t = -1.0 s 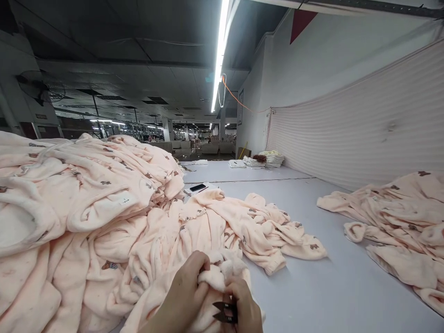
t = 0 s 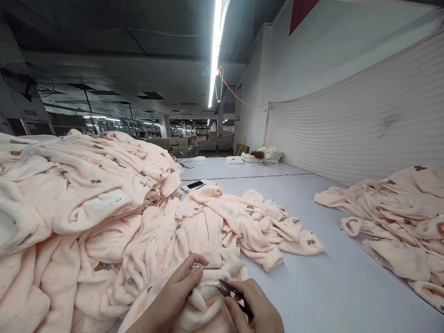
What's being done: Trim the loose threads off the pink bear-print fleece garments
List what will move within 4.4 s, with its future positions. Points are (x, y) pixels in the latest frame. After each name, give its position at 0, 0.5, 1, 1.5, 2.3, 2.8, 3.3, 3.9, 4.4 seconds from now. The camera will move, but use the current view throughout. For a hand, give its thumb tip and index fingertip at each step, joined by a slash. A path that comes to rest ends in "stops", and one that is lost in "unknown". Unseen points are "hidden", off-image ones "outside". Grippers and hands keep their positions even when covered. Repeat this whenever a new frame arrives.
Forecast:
black thread snips: (233, 294) (239, 291) (225, 296) (251, 308) (261, 292) (237, 300) (253, 297) (248, 311) (239, 301)
bunch of pink bear-print fleece garments: (198, 296) (195, 307) (188, 311) (194, 307) (193, 298) (187, 283) (189, 289) (189, 289) (190, 295)
left hand: (205, 266)/(207, 267) (208, 286)/(213, 268) (210, 291)/(216, 268) (208, 300)/(209, 293) (191, 234)/(187, 236) (185, 216)/(185, 219) (225, 302)/(226, 301) (206, 309)/(218, 291) (211, 284)/(219, 275)
right hand: (228, 297)/(225, 286) (231, 293)/(228, 291) (225, 297)/(224, 290) (252, 292)/(247, 307) (250, 288)/(248, 283) (239, 304)/(231, 294) (243, 291)/(240, 288) (241, 308)/(238, 303) (234, 300)/(229, 290)

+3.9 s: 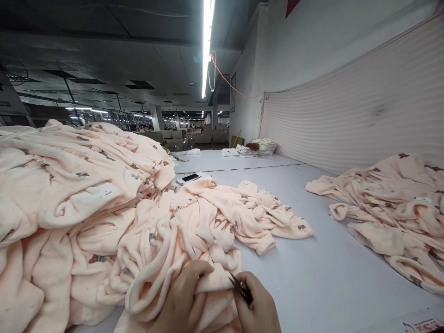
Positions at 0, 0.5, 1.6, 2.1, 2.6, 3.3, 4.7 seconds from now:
black thread snips: (241, 289) (232, 281) (236, 273) (198, 275) (232, 260) (211, 274) (248, 282)
bunch of pink bear-print fleece garments: (184, 273) (185, 278) (187, 281) (187, 276) (184, 275) (184, 272) (193, 266)
left hand: (201, 289)/(212, 273) (205, 267)/(213, 258) (201, 246)/(203, 238) (201, 240)/(201, 231) (205, 246)/(208, 237) (196, 261)/(201, 244) unknown
right hand: (234, 286)/(231, 283) (227, 280)/(222, 272) (230, 274)/(227, 274) (189, 284)/(185, 265) (220, 255)/(220, 267) (209, 277)/(206, 265) (241, 282)/(241, 283)

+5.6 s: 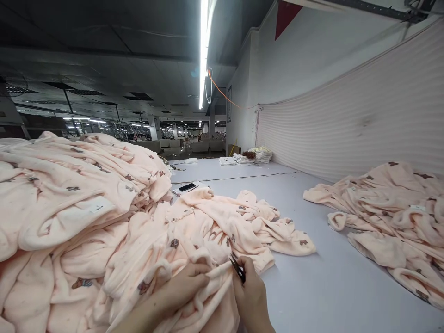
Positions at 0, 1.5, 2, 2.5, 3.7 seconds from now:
black thread snips: (238, 268) (225, 289) (251, 281) (255, 280) (235, 268)
bunch of pink bear-print fleece garments: (184, 282) hidden (193, 278) (191, 280) (172, 276)
right hand: (234, 269)/(233, 266) (223, 289)/(216, 280) (241, 279)/(246, 286) (247, 280)/(246, 280) (228, 268)/(227, 262)

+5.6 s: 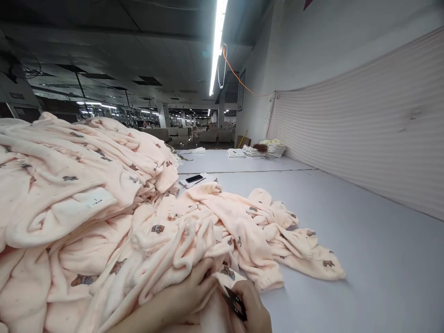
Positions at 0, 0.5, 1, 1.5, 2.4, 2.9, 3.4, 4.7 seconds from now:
black thread snips: (234, 302) (232, 298) (241, 299) (230, 291) (238, 284) (229, 290) (256, 270) (245, 283)
left hand: (209, 290)/(213, 290) (202, 324)/(211, 292) (205, 314)/(211, 295) unknown
right hand: (233, 298)/(230, 302) (228, 300)/(223, 287) (228, 298)/(225, 287) (228, 291)/(225, 299) (226, 280)/(228, 280) (223, 288)/(219, 283) (242, 271)/(247, 275) (232, 285)/(233, 284)

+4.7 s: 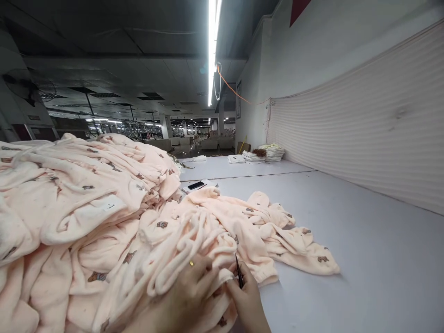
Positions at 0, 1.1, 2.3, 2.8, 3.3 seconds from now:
black thread snips: (239, 273) (229, 279) (233, 299) (232, 305) (226, 307)
left hand: (217, 287)/(226, 282) (219, 275)/(219, 273) (203, 286)/(210, 279) (204, 281)/(206, 280) (197, 279)/(198, 260)
right hand: (228, 275)/(229, 274) (226, 281)/(222, 271) (230, 298)/(224, 289) (222, 303)/(222, 308) (215, 309)/(215, 302)

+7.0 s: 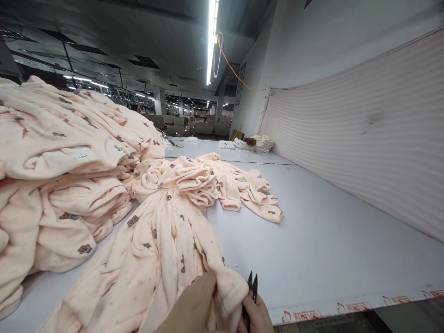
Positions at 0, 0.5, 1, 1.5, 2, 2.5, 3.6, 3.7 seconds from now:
black thread snips: (251, 294) (255, 308) (245, 306) (247, 305) (254, 300) (245, 292) (237, 290) (240, 300)
bunch of pink bear-print fleece garments: (163, 254) (169, 255) (168, 255) (169, 255) (170, 254) (170, 255) (168, 260) (167, 262)
left hand: (225, 328)/(223, 298) (219, 307)/(220, 307) (214, 312)/(222, 307) (217, 308)/(221, 304) (222, 304)/(227, 291) (221, 276)/(230, 280) (223, 284)/(231, 281) (224, 285)/(233, 281)
right hand: (238, 286)/(236, 300) (251, 309)/(249, 288) (247, 313)/(240, 291) (245, 305)/(238, 290) (247, 305)/(244, 287) (238, 294)/(233, 277) (242, 299)/(232, 284) (239, 302)/(232, 284)

